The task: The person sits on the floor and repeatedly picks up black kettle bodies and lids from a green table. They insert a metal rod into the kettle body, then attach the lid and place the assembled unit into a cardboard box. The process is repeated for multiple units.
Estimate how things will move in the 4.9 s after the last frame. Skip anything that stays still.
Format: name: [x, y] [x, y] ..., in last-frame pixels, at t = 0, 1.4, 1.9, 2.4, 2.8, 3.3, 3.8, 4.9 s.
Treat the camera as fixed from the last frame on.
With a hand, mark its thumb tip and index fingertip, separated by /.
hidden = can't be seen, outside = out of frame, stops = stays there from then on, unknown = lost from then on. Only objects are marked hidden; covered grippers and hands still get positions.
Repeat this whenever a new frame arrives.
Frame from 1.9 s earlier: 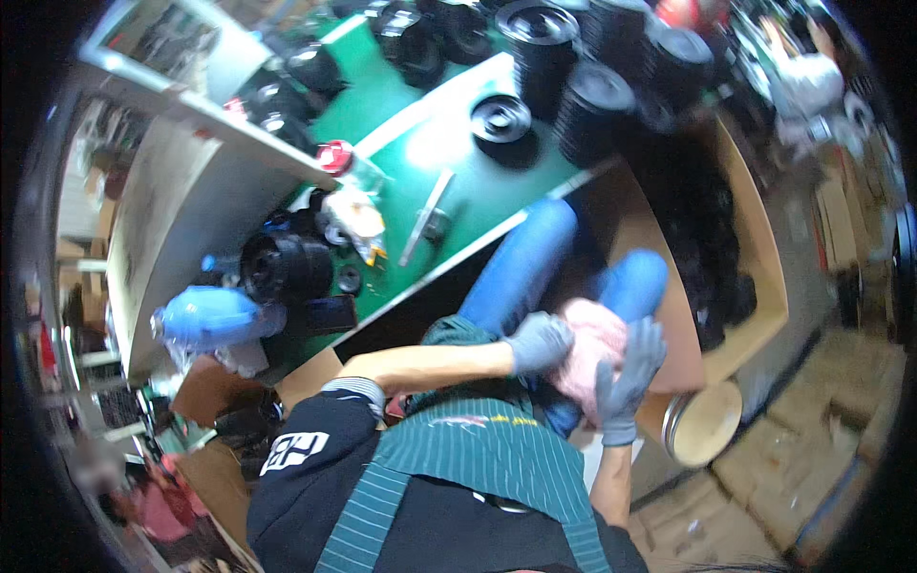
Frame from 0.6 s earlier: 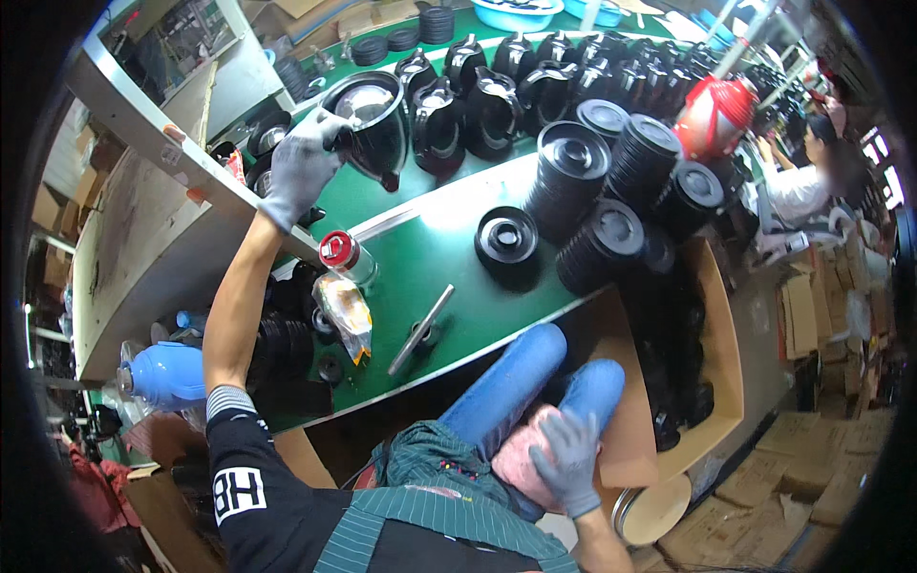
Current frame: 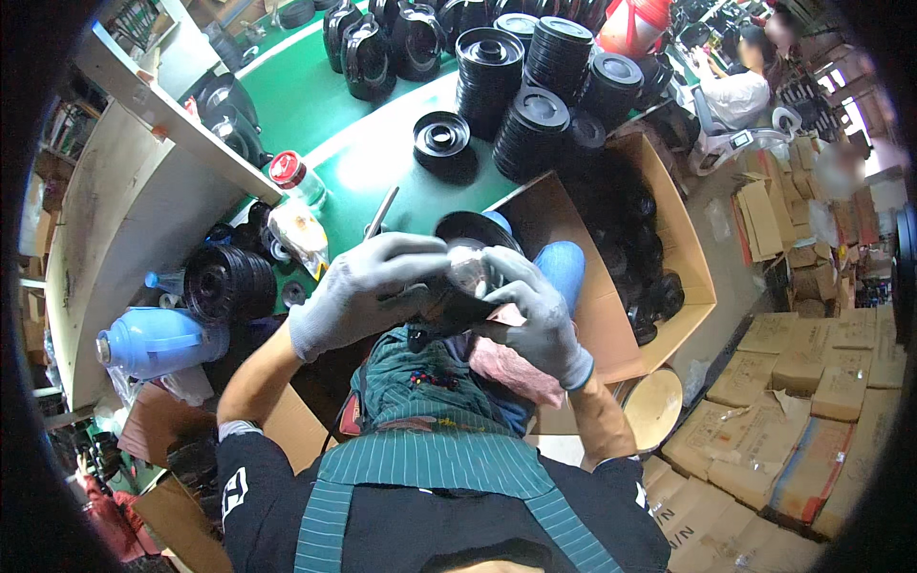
black kettle body: [458, 279] [377, 263] [437, 286] [449, 291] [458, 325] [467, 301] [469, 314] [503, 339]
round black lid: [441, 138] [442, 151] [499, 263] [529, 296] [528, 340] [538, 293] [539, 315] [504, 306]
left hand: [412, 293]/[438, 256] [366, 293]/[368, 270] [408, 312]/[418, 282] [387, 282]/[396, 261] [409, 307]/[429, 285] [400, 282]/[412, 250] [416, 292]/[432, 263] [374, 250]/[364, 220]
right hand: [482, 325]/[494, 292] [460, 179]/[466, 171] [505, 319]/[509, 283] [521, 324]/[532, 275] [525, 295]/[505, 314] [546, 268]/[518, 247] [533, 277]/[498, 274] [481, 324]/[489, 276]

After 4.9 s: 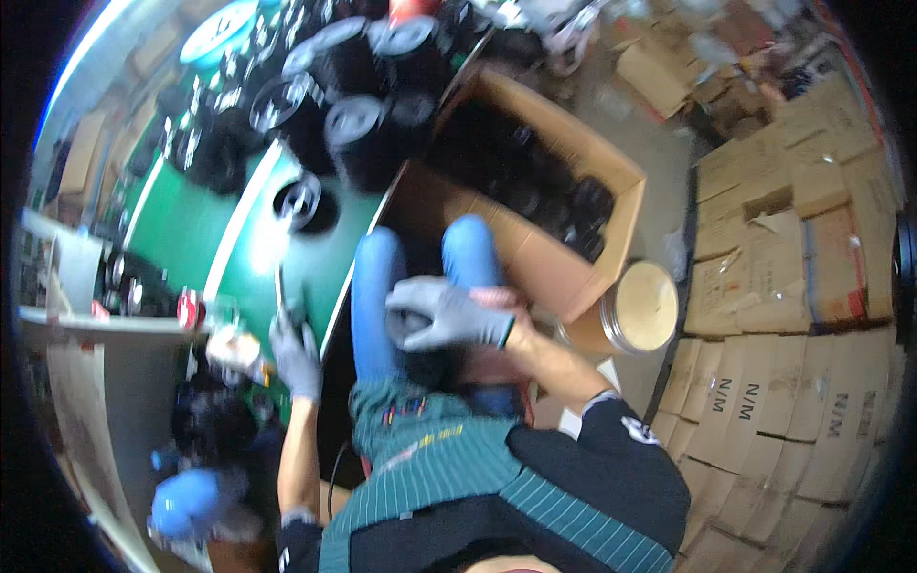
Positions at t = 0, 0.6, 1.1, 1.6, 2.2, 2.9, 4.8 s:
black kettle body: [427, 348] [405, 355] [405, 355] [405, 355] [405, 355] [429, 361] [179, 179]
round black lid: [413, 318] [433, 338] [433, 338] [406, 348] [397, 333] [416, 334] hidden
metal T-handle wrench: [284, 301] [424, 297] [403, 302] [399, 318] [410, 302] [287, 293] [296, 310]
left hand: [302, 326]/[278, 307] [407, 325]/[409, 292] [501, 354]/[460, 288] [381, 254]/[412, 272] [452, 236]/[462, 269] [295, 319]/[282, 304] [135, 248]/[126, 248]
right hand: [412, 342]/[394, 296] [456, 244]/[425, 245] [380, 263]/[357, 273] [472, 368]/[458, 371] [411, 417]/[391, 382] [438, 381]/[432, 315] [169, 184]/[190, 187]

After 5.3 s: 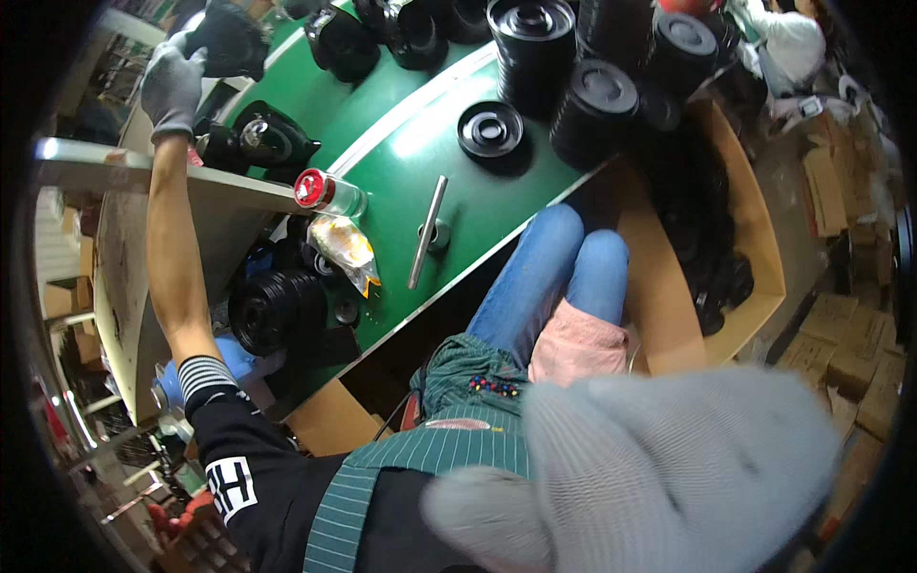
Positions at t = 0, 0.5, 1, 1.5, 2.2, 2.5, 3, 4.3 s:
black kettle body: [226, 40] [447, 242] [498, 281] [416, 274] [417, 272] [412, 278] [483, 302] [532, 349]
round black lid: [490, 129] [490, 129] [490, 129] [490, 129] [496, 127] [496, 137] [561, 296] [609, 351]
left hand: [194, 52]/[182, 39] [397, 294]/[408, 277] [413, 306]/[396, 257] [397, 304]/[387, 276] [387, 317]/[383, 295] [387, 323]/[385, 299] [443, 310]/[450, 276] [461, 324]/[479, 312]
right hand: [486, 481]/[515, 436] [511, 338]/[508, 287] [538, 348]/[564, 327] [516, 161]/[516, 182] [512, 124]/[531, 141] [521, 133]/[530, 150] [547, 352]/[570, 297] [597, 289]/[563, 293]

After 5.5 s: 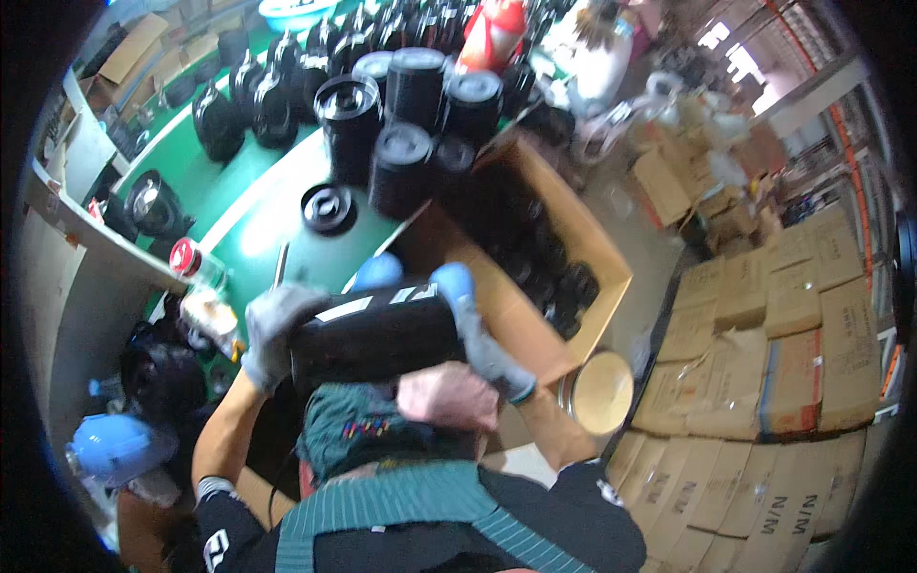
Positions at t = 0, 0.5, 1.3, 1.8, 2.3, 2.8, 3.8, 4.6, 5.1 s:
black kettle body: [375, 334] [368, 341] [404, 375] [398, 388] stops
round black lid: [456, 318] [448, 319] [406, 341] [402, 352] [398, 361] [394, 370] hidden [395, 365] [392, 364]
metal T-handle wrench: [281, 266] [281, 266] [281, 283] [418, 309] [405, 311] [397, 336] [401, 352] [389, 336] [393, 351]
left hand: [321, 324]/[322, 298] [317, 332]/[315, 306] [284, 305]/[259, 275] [389, 336]/[406, 303] [458, 390]/[449, 320] [400, 290]/[418, 284] [397, 365]/[391, 354] [387, 347]/[360, 348] [402, 380]/[371, 372]
right hand: [462, 305]/[445, 289] [455, 337]/[450, 279] [398, 351]/[384, 308] [479, 282]/[437, 274] [384, 286]/[361, 292] [450, 409]/[435, 408] [447, 254]/[385, 253] [383, 302]/[394, 322] [372, 329]/[375, 327]

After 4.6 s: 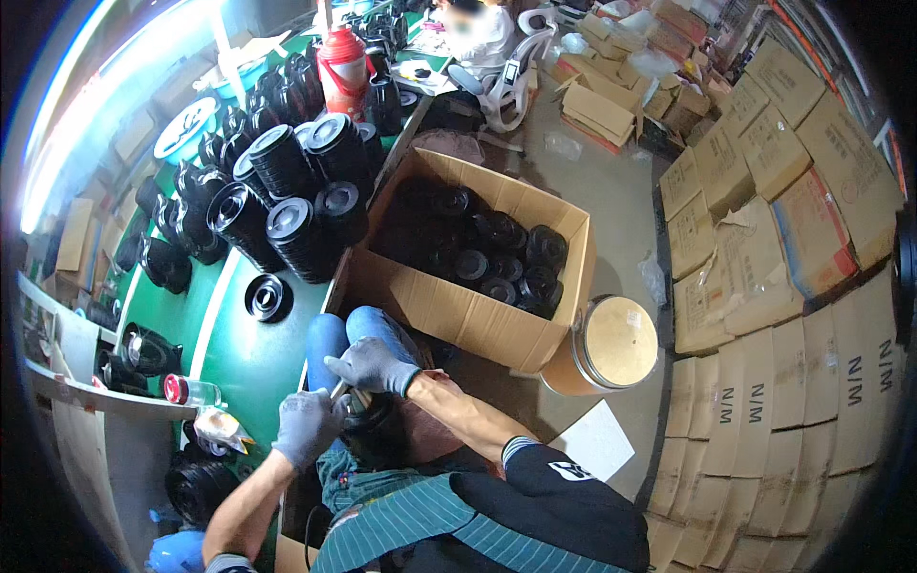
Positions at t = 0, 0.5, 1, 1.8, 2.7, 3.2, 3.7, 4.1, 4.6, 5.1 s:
black kettle body: [375, 433] [375, 433] [375, 433] [370, 435] [289, 387] [250, 368] [176, 284] [171, 276] stops
metal T-handle wrench: [341, 391] [349, 404] [335, 400] [250, 386] [248, 399] stops
left hand: [343, 402]/[323, 412] [371, 425]/[340, 428] [318, 395]/[317, 411] [259, 411]/[260, 412] [312, 451]/[256, 433] [258, 396]/[226, 374] [189, 285]/[170, 274] [209, 302]/[197, 303] [199, 324]/[196, 321] [160, 371]/[129, 362]
right hand: [327, 364]/[353, 375] [327, 391]/[334, 387] [342, 382]/[344, 378] [362, 436]/[364, 386] [340, 331]/[330, 337] [309, 338]/[290, 369] [320, 365]/[307, 385] stops

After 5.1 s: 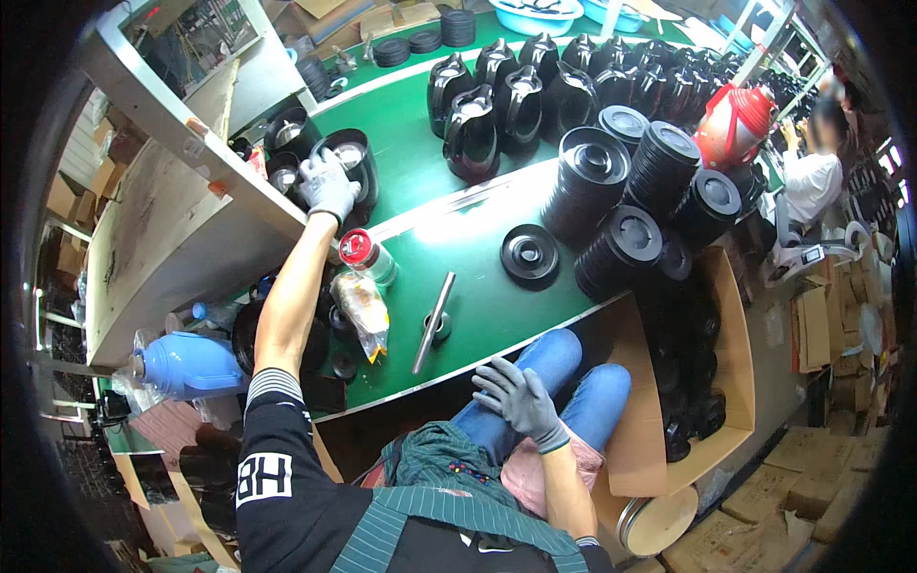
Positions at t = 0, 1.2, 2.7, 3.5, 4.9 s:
black kettle body: [471, 136] [471, 136] [471, 136] [477, 199] [467, 477]
black kettle body: [347, 169] [537, 408] [429, 398] [361, 407] [373, 356]
left hand: [353, 188]/[327, 150] [515, 464]/[533, 447] [434, 409]/[436, 367] [422, 396]/[428, 369] [453, 404]/[461, 407]
right hand: [527, 367]/[489, 359] [539, 462]/[545, 448] [524, 287]/[518, 278] [460, 255]/[475, 262] [457, 510]/[483, 468]

